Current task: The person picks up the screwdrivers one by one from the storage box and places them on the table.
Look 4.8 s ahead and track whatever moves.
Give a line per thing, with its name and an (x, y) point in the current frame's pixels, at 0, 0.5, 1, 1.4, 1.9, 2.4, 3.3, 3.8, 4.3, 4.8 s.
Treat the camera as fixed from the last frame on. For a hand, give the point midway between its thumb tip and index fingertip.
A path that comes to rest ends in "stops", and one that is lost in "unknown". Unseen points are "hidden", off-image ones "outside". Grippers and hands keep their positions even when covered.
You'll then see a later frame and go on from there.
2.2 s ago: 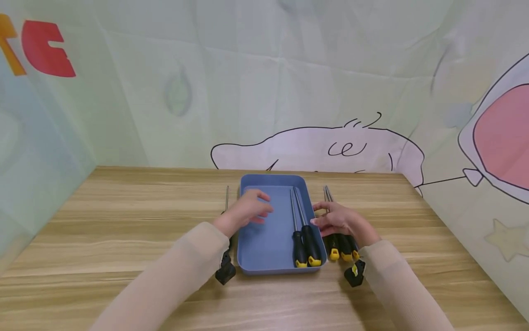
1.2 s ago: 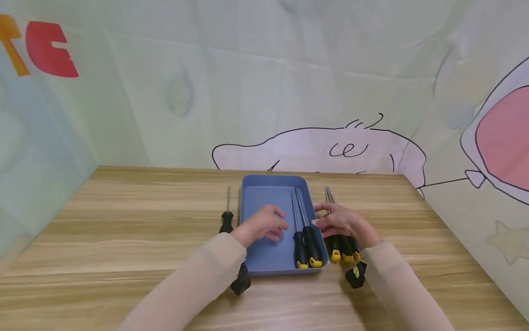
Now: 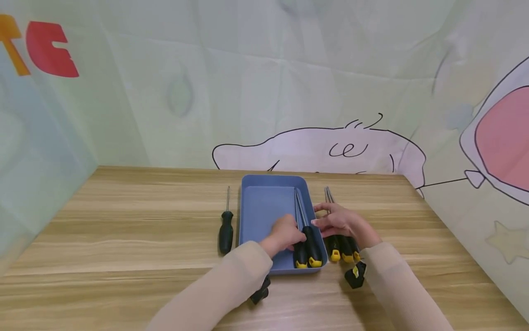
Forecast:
slim black and yellow screwdriver: (299, 237) (299, 237) (299, 237) (298, 237) (290, 233) (273, 224) (253, 215) (242, 215) (231, 214) (224, 212)
left hand: (292, 235) (292, 235) (291, 230) (290, 229) (284, 228) (268, 219) (245, 209) (234, 209) (224, 209) (216, 207)

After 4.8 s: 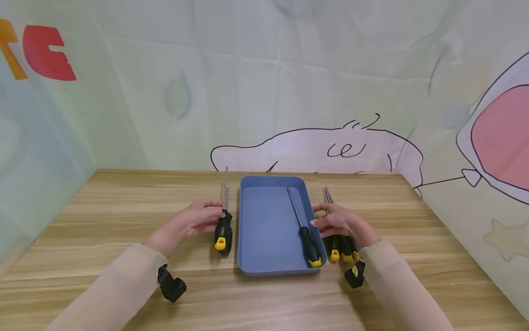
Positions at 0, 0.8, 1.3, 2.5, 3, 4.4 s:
slim black and yellow screwdriver: (223, 214) (216, 220) (214, 221) (215, 222) (215, 229) (215, 229)
left hand: (215, 210) (206, 215) (205, 217) (205, 215) (204, 211) (218, 201)

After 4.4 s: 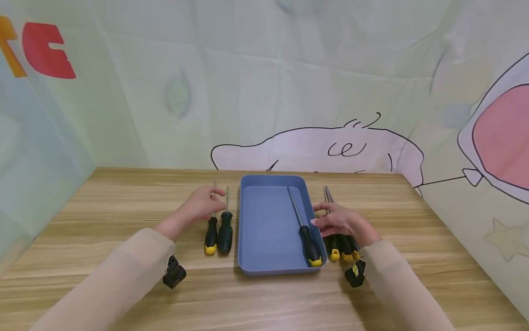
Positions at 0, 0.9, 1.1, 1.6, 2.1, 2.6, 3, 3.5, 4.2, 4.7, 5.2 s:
left hand: (218, 200) (233, 199) (235, 200) (240, 202) (246, 205) (251, 206) (255, 208) (263, 213) (275, 219) (282, 221) (286, 224)

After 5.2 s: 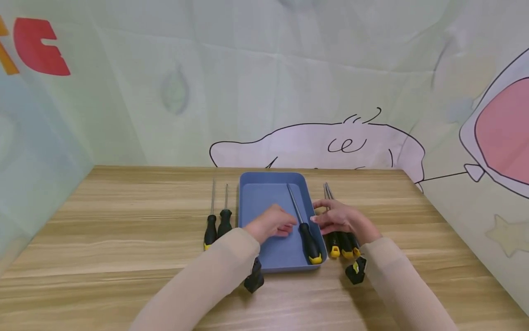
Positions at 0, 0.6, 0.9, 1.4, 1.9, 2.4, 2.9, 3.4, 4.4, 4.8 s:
large black and yellow screwdriver: (303, 227) (303, 227) (307, 227) (307, 227) (309, 227) (307, 227) (300, 225) (298, 222) (282, 217) (274, 216)
left hand: (286, 222) (291, 224) (295, 226) (295, 223) (300, 229) (301, 232) (292, 228) (290, 225) (274, 221) (267, 218)

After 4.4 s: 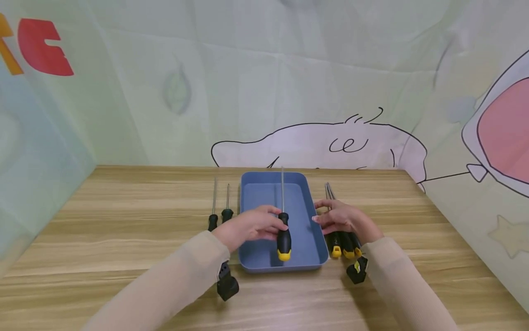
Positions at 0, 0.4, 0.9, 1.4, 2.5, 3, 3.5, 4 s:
large black and yellow screwdriver: (283, 217) (276, 216) (266, 214) (257, 212) (231, 207) (213, 209) (202, 211) (199, 217)
left hand: (275, 220) (268, 218) (258, 216) (248, 214) (223, 209) (206, 211) (195, 214) (191, 218)

